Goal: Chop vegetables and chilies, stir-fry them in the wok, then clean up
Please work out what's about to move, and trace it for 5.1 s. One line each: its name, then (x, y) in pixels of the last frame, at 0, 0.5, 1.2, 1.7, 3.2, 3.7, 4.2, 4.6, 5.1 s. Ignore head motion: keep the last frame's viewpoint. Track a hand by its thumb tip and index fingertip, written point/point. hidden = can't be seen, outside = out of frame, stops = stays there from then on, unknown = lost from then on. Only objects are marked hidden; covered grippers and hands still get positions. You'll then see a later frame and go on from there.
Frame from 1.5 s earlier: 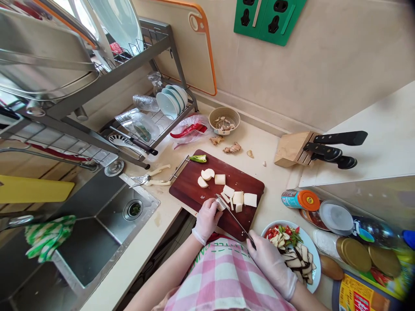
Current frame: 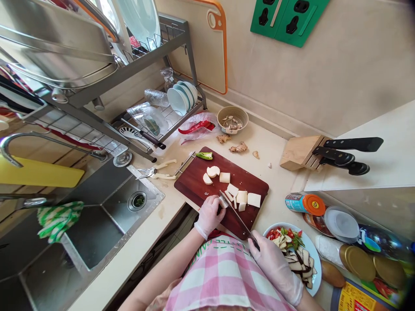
black-handled kitchen knife: (243, 222) (244, 225) (242, 225) (248, 220) hidden hidden (236, 233) (239, 225) (249, 223)
white mushroom chunk: (242, 197) (242, 197) (242, 197) (242, 197) hidden (250, 185) (255, 185) (259, 184) (223, 202)
left hand: (223, 208)/(223, 205) (223, 208)/(222, 206) (224, 207)/(221, 209) (224, 201)/(224, 202) (249, 206)/(248, 194) (253, 186)/(255, 182) (256, 189)/(256, 185) (263, 183)/(265, 184) (221, 195)/(223, 201)

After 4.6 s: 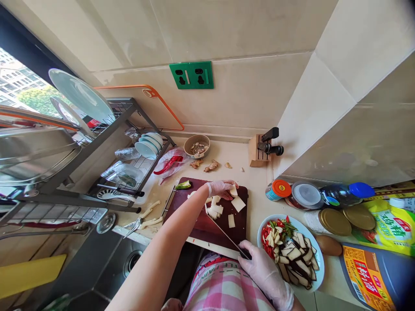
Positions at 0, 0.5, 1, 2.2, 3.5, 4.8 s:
black-handled kitchen knife: (228, 237) (239, 231) (237, 236) (230, 232) (230, 234) (232, 238)
white mushroom chunk: (233, 191) (210, 222) (209, 218) (211, 219) (211, 220) (211, 222)
left hand: (235, 189)/(239, 188) (205, 215)/(210, 221) (210, 224)/(205, 215) (211, 224)/(208, 213) (210, 226)/(205, 220) (210, 226)/(206, 222)
right hand: (242, 256)/(237, 248) (250, 251)/(247, 246) (251, 256)/(248, 249) (243, 243)/(239, 242) (244, 247)/(241, 249) (246, 252)/(242, 254)

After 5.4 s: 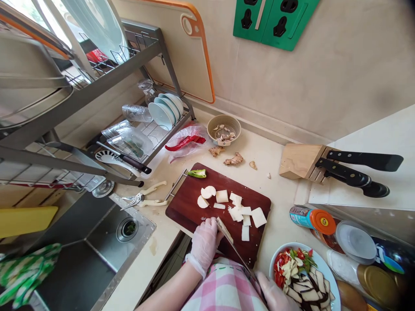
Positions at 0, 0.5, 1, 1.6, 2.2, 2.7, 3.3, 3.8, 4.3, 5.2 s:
black-handled kitchen knife: (240, 249) (239, 247) (242, 254) (242, 256) (240, 252) (241, 249) (241, 256) (240, 256) (246, 244) (247, 269)
white mushroom chunk: (220, 225) (220, 226) (220, 226) (220, 228) (220, 227) (219, 226) (219, 227) (220, 227) (223, 214) hidden
left hand: (217, 230)/(214, 222) (218, 232)/(214, 224) (219, 233)/(213, 226) (218, 232)/(213, 223) (218, 233)/(214, 222) (218, 235)/(213, 227) (217, 234)/(213, 227) (218, 233)/(213, 227) (224, 221)/(219, 216) (255, 220)/(263, 212)

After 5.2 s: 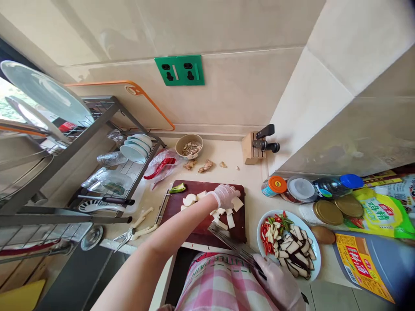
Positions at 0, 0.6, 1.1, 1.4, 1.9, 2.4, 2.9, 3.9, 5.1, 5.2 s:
black-handled kitchen knife: (239, 250) (232, 238) (235, 232) (237, 229) (236, 234) (240, 231) (232, 231) (236, 237) stops
white mushroom chunk: (237, 204) (230, 190) (193, 226) (212, 224) (212, 225) (216, 236) (201, 242) (215, 227) stops
left hand: (232, 206)/(238, 198) (229, 200)/(230, 189) (198, 229)/(195, 219) (209, 229)/(212, 216) (214, 233)/(207, 227) (216, 245)/(210, 231) (200, 247)/(196, 239) (215, 234)/(209, 230) (216, 234)/(209, 228) (216, 234)/(209, 227)
right hand: (258, 266)/(252, 261) (252, 247)/(248, 249) (253, 243)/(249, 244) (253, 243)/(250, 238) (251, 246)/(248, 245) (255, 245)/(252, 241) (247, 238)/(243, 236) (256, 248)/(250, 248) (256, 250)/(251, 254) (254, 247)/(250, 251)

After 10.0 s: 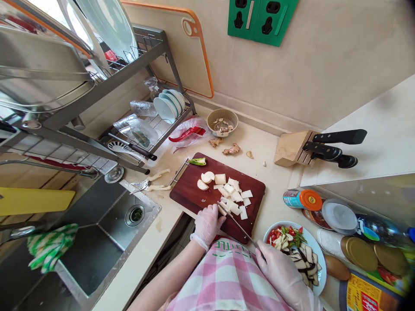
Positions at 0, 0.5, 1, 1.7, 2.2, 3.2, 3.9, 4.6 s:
black-handled kitchen knife: (241, 228) (241, 227) (244, 220) (241, 225) (240, 222) (243, 218) (241, 226) (241, 225)
white mushroom chunk: (220, 179) (220, 179) (220, 179) (221, 166) (222, 158) (216, 205) (222, 207) (223, 206)
left hand: (223, 217)/(215, 212) (222, 216)/(216, 211) (222, 209)/(218, 206) (221, 181)/(227, 178) (220, 167)/(224, 160) (218, 215)/(215, 198) (224, 216)/(217, 208) (225, 216)/(217, 209)
right hand: (259, 249)/(253, 249) (257, 246)/(253, 250) (257, 238)/(254, 237) (258, 238)/(251, 237) (257, 238)/(251, 240) (255, 237)/(252, 237) (254, 247)/(250, 245) (252, 245)/(250, 247)

